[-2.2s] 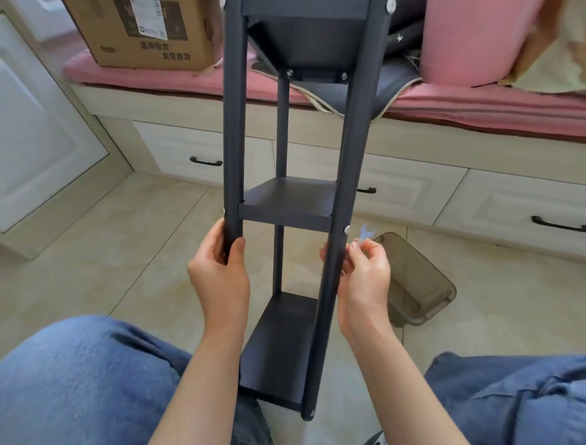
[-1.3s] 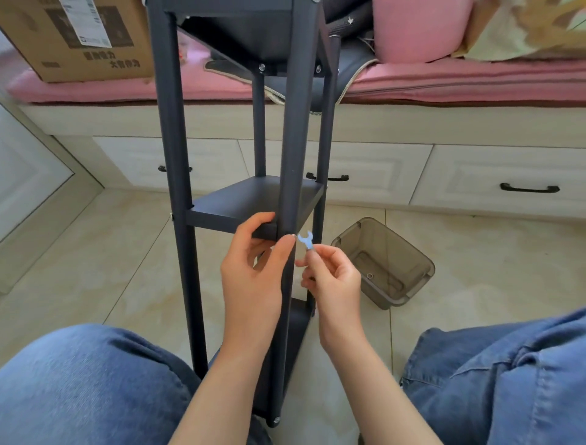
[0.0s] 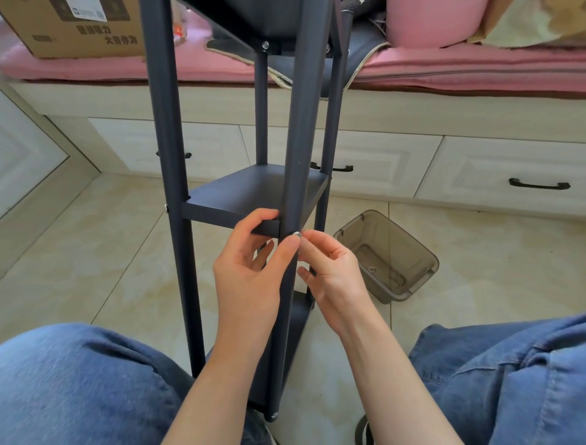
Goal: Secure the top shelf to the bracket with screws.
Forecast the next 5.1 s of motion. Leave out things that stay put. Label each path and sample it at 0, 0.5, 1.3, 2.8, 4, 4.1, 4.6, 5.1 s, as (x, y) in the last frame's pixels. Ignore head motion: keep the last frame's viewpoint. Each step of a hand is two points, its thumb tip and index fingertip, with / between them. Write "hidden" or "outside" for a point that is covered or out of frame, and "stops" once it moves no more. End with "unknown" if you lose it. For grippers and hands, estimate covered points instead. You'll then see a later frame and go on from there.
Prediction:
dark three-tier storage rack: (256, 195) (260, 193) (262, 193) (263, 193) (261, 193) (261, 193) (255, 200) (235, 219)
small silver wrench: hidden hidden hidden hidden hidden hidden (340, 224) (356, 160)
left hand: (296, 234)/(282, 209) (294, 233)/(280, 208) (294, 233)/(282, 205) (294, 234)/(280, 206) (291, 236)/(279, 210) (293, 236)/(279, 209) (306, 264)/(277, 227) (282, 296)/(257, 269)
right hand: (293, 240)/(290, 238) (274, 244)/(264, 242) (295, 236)/(290, 231) (296, 236)/(292, 230) (280, 242)/(268, 240) (280, 245)/(270, 242) (329, 232)/(324, 237) (348, 173)/(341, 171)

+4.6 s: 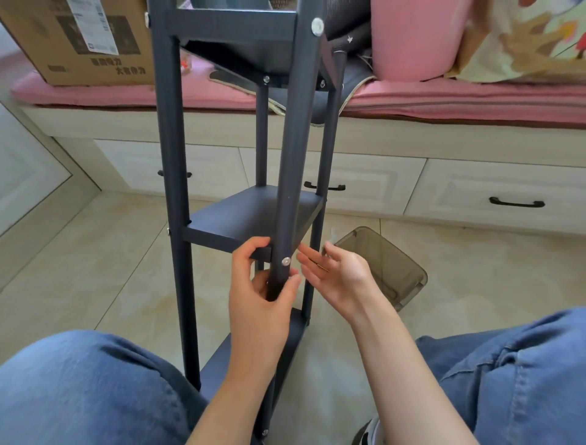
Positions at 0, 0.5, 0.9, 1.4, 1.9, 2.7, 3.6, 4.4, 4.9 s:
dark three-tier storage rack: (255, 217) (238, 234) (246, 233) (254, 201) (256, 192) (237, 206) (236, 216) stops
small silver wrench: (332, 239) (347, 181) (340, 174) (363, 180) (357, 165) (321, 211) (302, 270) (296, 272) (292, 274)
left hand: (301, 274)/(275, 241) (279, 304)/(257, 278) (277, 308)/(255, 280) (214, 250)/(198, 211) (189, 242)/(181, 217) (187, 243)/(146, 218) (290, 274)/(226, 250) (296, 280)/(287, 269) (287, 273)/(279, 269)
right hand: (322, 246)/(318, 251) (339, 193)/(333, 190) (337, 184)/(321, 183) (353, 188)/(346, 189) (349, 174)/(346, 176) (315, 218)/(314, 224) (308, 274)/(303, 268) (293, 266)/(288, 262) (293, 270)/(287, 268)

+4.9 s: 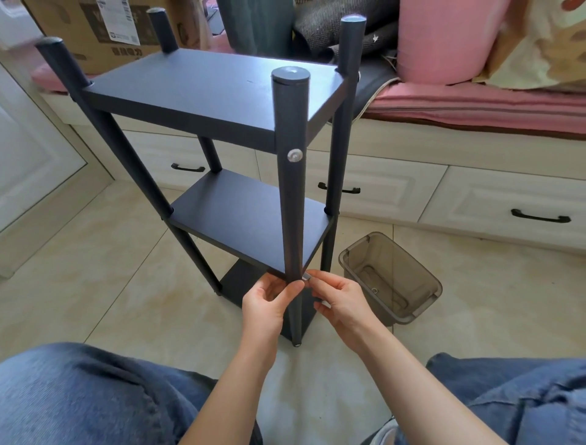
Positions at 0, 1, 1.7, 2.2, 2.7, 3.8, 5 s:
dark three-tier storage rack: (251, 218) (265, 203) (243, 202) (229, 200) (232, 200) (206, 203) (204, 207)
small silver wrench: (306, 279) (297, 257) (278, 251) (273, 241) (270, 245) (260, 238) hidden
left hand: (303, 279)/(293, 273) (285, 248)/(294, 238) (263, 242)/(276, 236) (252, 237)/(261, 232) (252, 237)/(266, 233) (233, 236)/(243, 232) (241, 235)/(242, 220)
right hand: (307, 275)/(301, 272) (298, 257)/(296, 249) (273, 254)/(271, 245) (275, 244)/(273, 237) (266, 247)/(262, 240) (266, 240)/(262, 233) (255, 241)/(247, 237)

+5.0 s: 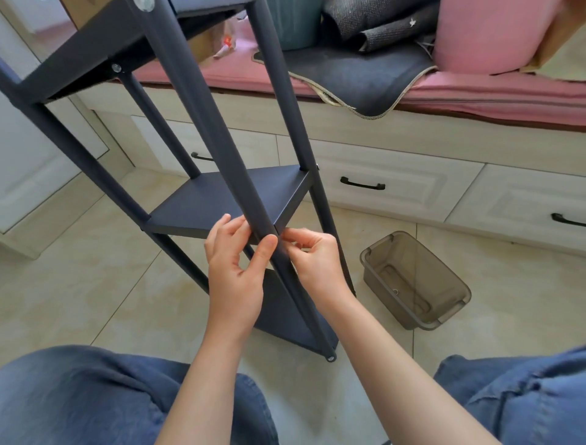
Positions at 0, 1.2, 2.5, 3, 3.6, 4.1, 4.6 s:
dark three-tier storage rack: (232, 202) (228, 205) (266, 213) (276, 198) (262, 198) (272, 196) (278, 196)
small silver wrench: hidden hidden (372, 224) (369, 219) (353, 222) (328, 233) hidden
left hand: (269, 233)/(270, 216) (273, 246)/(264, 223) (286, 281)/(286, 250) (224, 225)/(223, 200) (331, 217)/(312, 191) (333, 227)/(317, 214) (323, 231)/(306, 219)
right hand: (280, 238)/(271, 234) (283, 248)/(274, 241) (358, 232)/(351, 233) (358, 224)/(349, 226) (334, 225)/(328, 226) (331, 238)/(320, 241) (317, 242)/(304, 240)

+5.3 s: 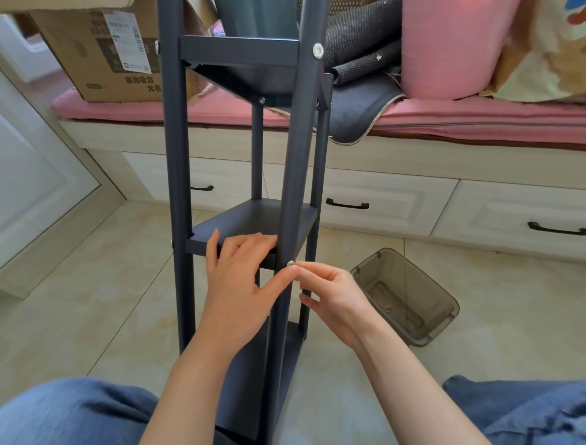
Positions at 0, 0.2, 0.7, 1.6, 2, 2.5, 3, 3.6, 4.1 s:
left hand: (296, 260)/(284, 245) (295, 261)/(285, 248) (296, 260)/(285, 247) (296, 260)/(286, 245) (297, 258)/(287, 245) (295, 264)/(286, 248) (300, 260)/(287, 247) (274, 250)/(283, 246) (285, 264)/(282, 247)
right hand: (290, 267)/(284, 264) (288, 267)/(284, 263) (276, 267)/(269, 275) (289, 264)/(284, 261) (288, 264)/(282, 265) (275, 270)/(266, 277) (289, 266)/(284, 262) (288, 264)/(284, 262) (277, 275)/(270, 276)

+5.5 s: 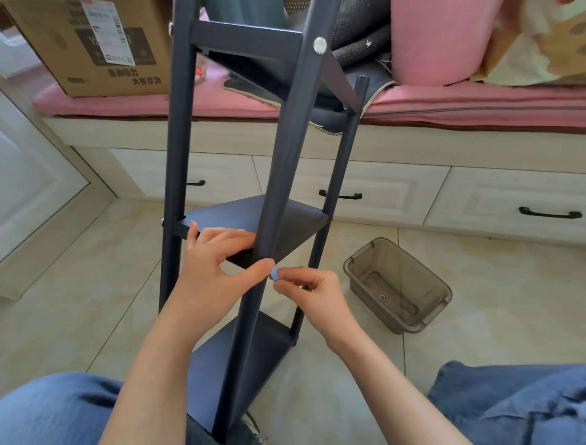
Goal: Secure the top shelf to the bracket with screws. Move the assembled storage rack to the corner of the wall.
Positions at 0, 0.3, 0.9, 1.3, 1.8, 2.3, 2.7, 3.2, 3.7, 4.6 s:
dark three-tier storage rack: (255, 227) (256, 224) (251, 227) (247, 229) (229, 238) (242, 230) (254, 206) (245, 197) (244, 140) outside
small silver wrench: (275, 273) (371, 268) hidden hidden hidden hidden hidden hidden hidden hidden
left hand: (272, 256)/(274, 240) (287, 244)/(267, 248) (275, 248)/(257, 260) (278, 250)/(260, 268) (248, 272)/(241, 282) (258, 239)/(249, 237) (193, 214)/(191, 203) (163, 203)/(157, 188) (165, 141)/(161, 147) outside
right hand: (275, 280)/(270, 273) (371, 277)/(368, 272) (401, 291)/(398, 298) (355, 215)/(351, 221) (326, 174)/(333, 170) (327, 170)/(330, 164) (341, 153)/(344, 147) (322, 158)/(325, 147) (305, 104)/(305, 98) outside

